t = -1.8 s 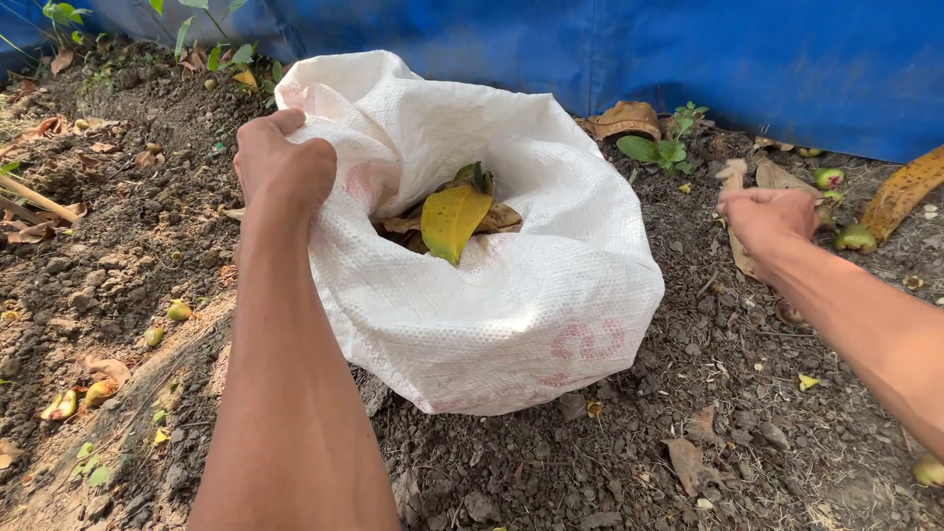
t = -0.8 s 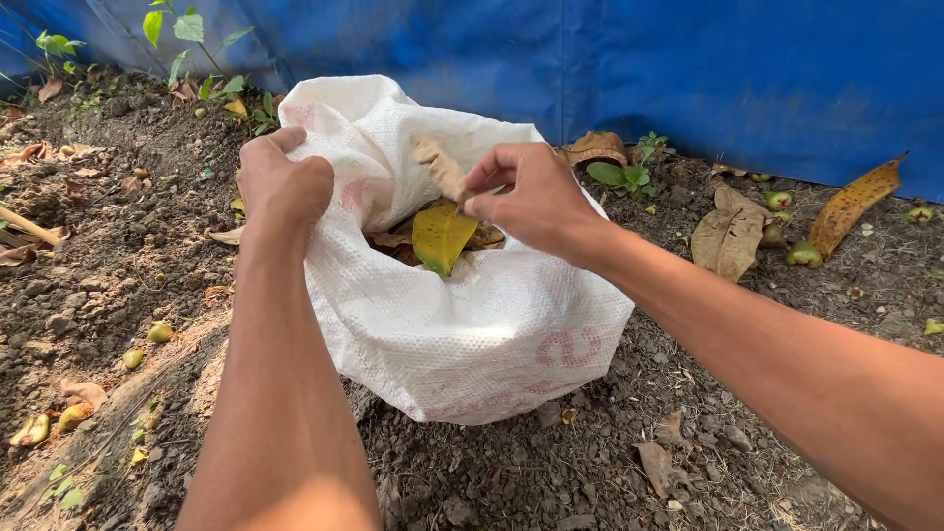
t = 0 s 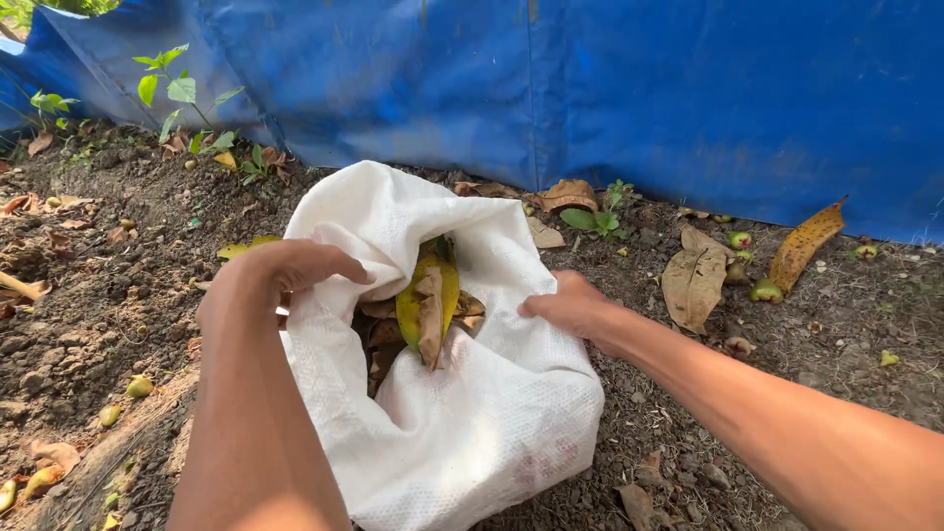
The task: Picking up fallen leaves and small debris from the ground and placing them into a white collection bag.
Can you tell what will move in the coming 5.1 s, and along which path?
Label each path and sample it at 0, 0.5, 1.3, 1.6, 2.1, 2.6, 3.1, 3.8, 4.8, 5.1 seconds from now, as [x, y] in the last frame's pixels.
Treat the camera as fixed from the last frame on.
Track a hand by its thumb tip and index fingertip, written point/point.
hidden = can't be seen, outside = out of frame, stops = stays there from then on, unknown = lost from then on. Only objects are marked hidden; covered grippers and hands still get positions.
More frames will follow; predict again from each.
white woven sack: [435, 347] [405, 224] [449, 328] [470, 314] [498, 336] [540, 339] [518, 309] [474, 284] [463, 300] [489, 296]
left hand: [353, 288]/[324, 275] [249, 206]/[216, 186] [325, 236]/[267, 223] [242, 206]/[307, 220] [372, 253]/[377, 261] [424, 305]/[383, 316] [309, 260]/[340, 236] [281, 220]/[305, 208] [314, 259]/[329, 305] [340, 288]/[313, 294]
right hand: [517, 309]/[536, 286] [569, 166]/[575, 149] [583, 238]/[545, 271] [536, 232]/[533, 244] [573, 262]/[552, 231] [599, 269]/[585, 254] [664, 237]/[669, 214] [642, 220]/[607, 239] [600, 236]/[586, 270] [585, 283]/[603, 255]

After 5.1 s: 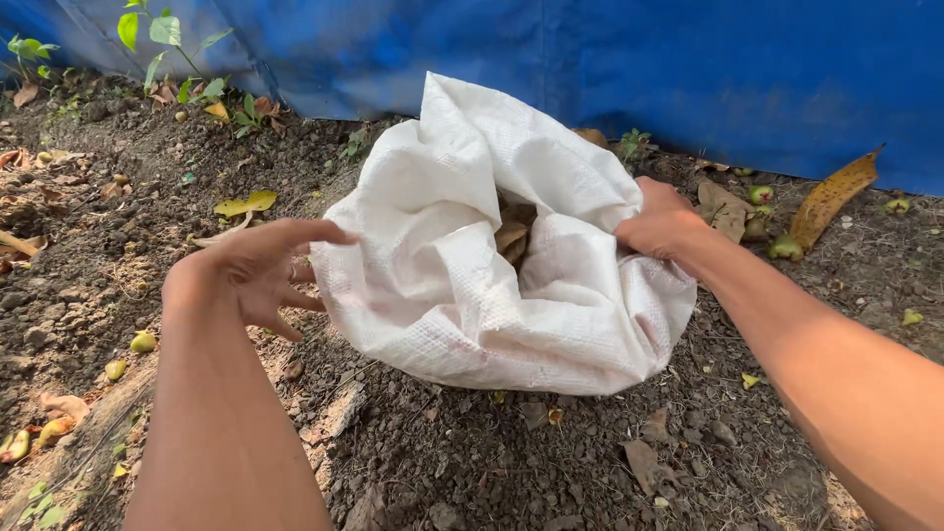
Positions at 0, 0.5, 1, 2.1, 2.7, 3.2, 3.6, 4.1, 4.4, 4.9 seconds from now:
white woven sack: [501, 251] [503, 256] [396, 262] [498, 166] [428, 157] [405, 181] [422, 183] [442, 185] [439, 214] [465, 220]
large tan dry leaf: [726, 218] [726, 218] [726, 218] [726, 218] [726, 218] [726, 218] [720, 194] [547, 21] [480, 148] [452, 199]
left hand: [346, 239]/[318, 247] [405, 253]/[344, 238] [279, 236]/[224, 239] [382, 90]/[336, 76] [275, 55]/[255, 79] [270, 131]/[238, 142] unknown
right hand: [604, 239]/[623, 210] [596, 229]/[593, 189] [513, 261]/[511, 216] [871, 267]/[867, 275] [732, 217]/[757, 221] [738, 233]/[755, 234] [724, 181]/[729, 181] [578, 11]/[571, 15] [507, 171]/[491, 163] [497, 262]/[458, 233]

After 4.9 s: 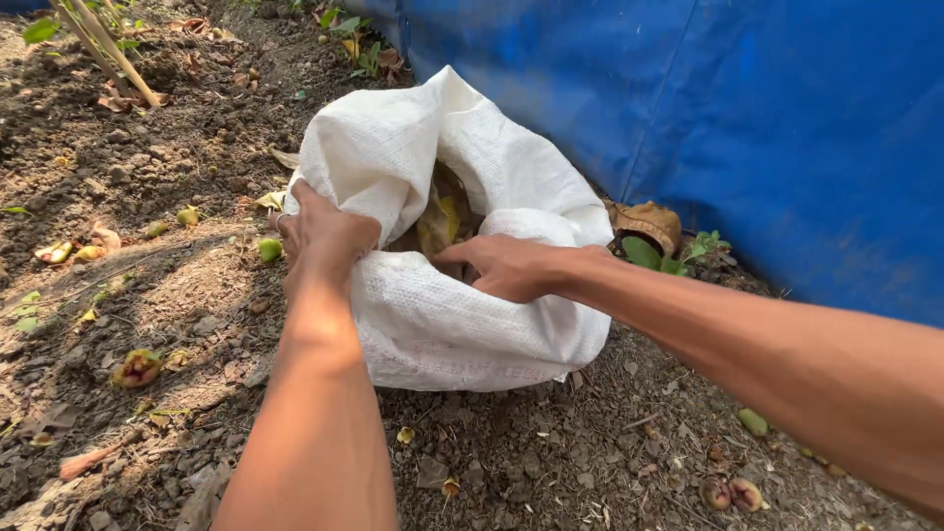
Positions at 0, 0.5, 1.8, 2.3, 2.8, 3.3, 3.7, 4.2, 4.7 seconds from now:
white woven sack: [457, 243] [447, 246] [420, 250] [415, 242] [423, 248] [474, 250] [452, 263] [457, 254] [452, 255]
large tan dry leaf: [443, 218] [437, 234] [402, 255] hidden hidden hidden hidden hidden hidden
small beige leaf piece: hidden hidden [598, 135] [391, 256] [446, 254] stops
curled orange-brown leaf: [646, 226] [646, 226] [646, 226] [646, 226] [646, 226] [646, 226] [646, 226] [646, 226] [669, 198]
left hand: [376, 237]/[293, 184] [274, 241]/[298, 208] [296, 224]/[267, 242] [271, 176]/[249, 205] [293, 168]/[267, 196] [325, 170]/[307, 190] [299, 181]/[271, 204] stops
right hand: [447, 303]/[441, 254] [438, 296]/[416, 249] [614, 147]/[618, 143] [446, 277]/[429, 273] [527, 228]/[583, 198] [623, 232]/[643, 194] [571, 224]/[558, 242] [652, 245]/[653, 247] [682, 231]/[679, 235]

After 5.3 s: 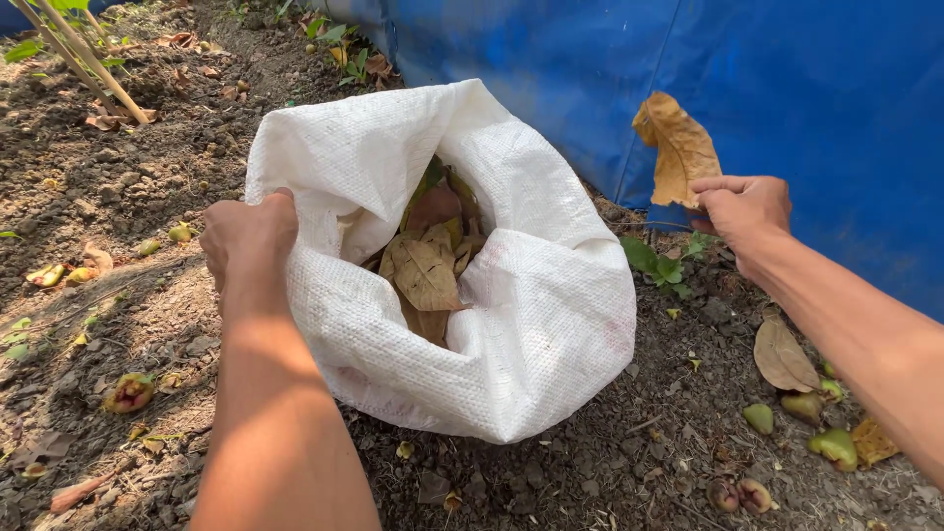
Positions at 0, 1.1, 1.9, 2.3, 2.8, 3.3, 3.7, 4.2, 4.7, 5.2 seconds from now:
white woven sack: [443, 265] [441, 259] [434, 261] [441, 263] [439, 263] [440, 261] [450, 261] [446, 268] [461, 231] [464, 239]
curled orange-brown leaf: [677, 149] [457, 247] stops
tan oval leaf: [783, 355] [783, 355] [783, 355] [771, 343] [757, 323] [700, 183] [611, 137] [478, 133] [478, 223] [461, 238]
left hand: [285, 200]/[255, 222] [258, 179]/[256, 203] [288, 202]/[268, 229] [300, 204]/[289, 229] [298, 205]/[276, 228] [307, 200]/[291, 221] [379, 182]/[300, 207] [313, 218]/[293, 214] [302, 156]/[288, 162] [318, 181]/[300, 177]
right hand: [701, 199]/[693, 186] [541, 189]/[523, 175] [778, 368]/[782, 365] [756, 370]/[767, 380] [752, 355]/[759, 361] [696, 232]/[694, 223] [611, 186]/[616, 161] [502, 200]/[499, 162] [431, 305]/[431, 258] [740, 242]/[739, 241]

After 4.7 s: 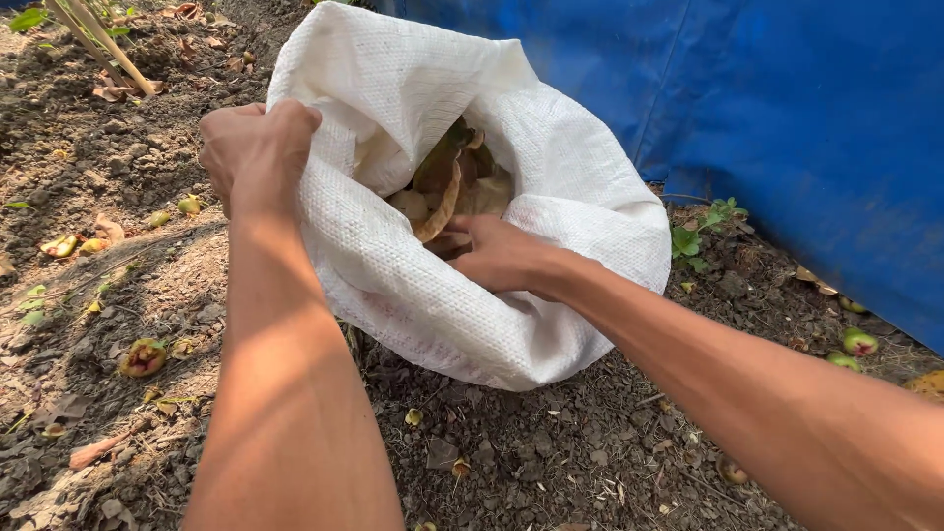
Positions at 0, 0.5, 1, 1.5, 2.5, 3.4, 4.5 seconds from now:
white woven sack: [469, 204] [472, 211] [472, 217] [467, 218] [465, 218] [521, 196] outside
tan oval leaf: [487, 195] [469, 210] [469, 210] [469, 210] hidden hidden hidden
long yellow spotted leaf: [926, 385] [926, 385] [926, 385] [920, 234] [443, 167] outside outside
left hand: [305, 124]/[291, 130] [322, 151]/[303, 146] [334, 155]/[310, 152] [326, 166]/[304, 156] [312, 168]/[294, 165] [381, 86]/[362, 81] outside
right hand: [439, 278]/[438, 232] [759, 216]/[759, 215] [897, 321]/[924, 333] [904, 276]/[919, 276] [475, 206]/[459, 182] [656, 194]/[646, 198] unknown

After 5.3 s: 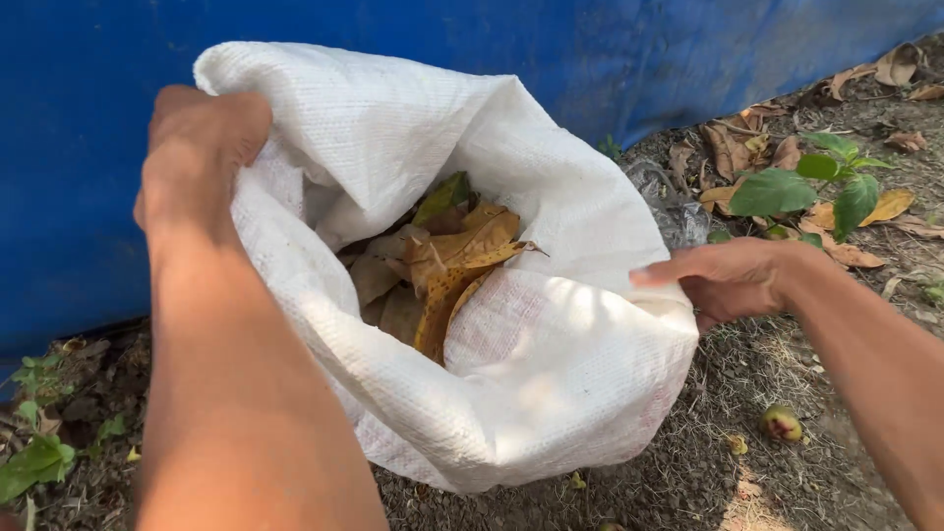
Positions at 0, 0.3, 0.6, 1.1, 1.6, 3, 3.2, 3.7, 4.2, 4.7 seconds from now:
white woven sack: [457, 273] [475, 294] [500, 280] [554, 278] [557, 298] [654, 240] [648, 241] [666, 223] [625, 213] [646, 211]
clear plastic bag: [667, 209] [667, 209] [743, 304] [883, 136] [272, 109] [364, 240] [364, 240] [364, 240] hidden hidden
crumpled reddish-brown leaf: [841, 248] [841, 248] [841, 248] [841, 248] hidden [830, 281] [838, 276] [899, 192] outside [764, 109]
left hand: [254, 145]/[241, 136] [304, 142]/[281, 136] [378, 117]/[365, 86] [480, 81]/[457, 79] [492, 116]/[472, 100] [537, 86]/[533, 55] [541, 89]/[530, 54] [634, 70]/[606, 27] [617, 136]/[596, 64] [594, 70]/[586, 24]
right hand: [633, 296]/[627, 296] [659, 258]/[675, 259] [808, 340]/[824, 353] outside [688, 16]/[680, 15] [815, 295]/[815, 294] [828, 292]/[825, 293] [907, 236]/[902, 247] outside [864, 122]/[876, 129]

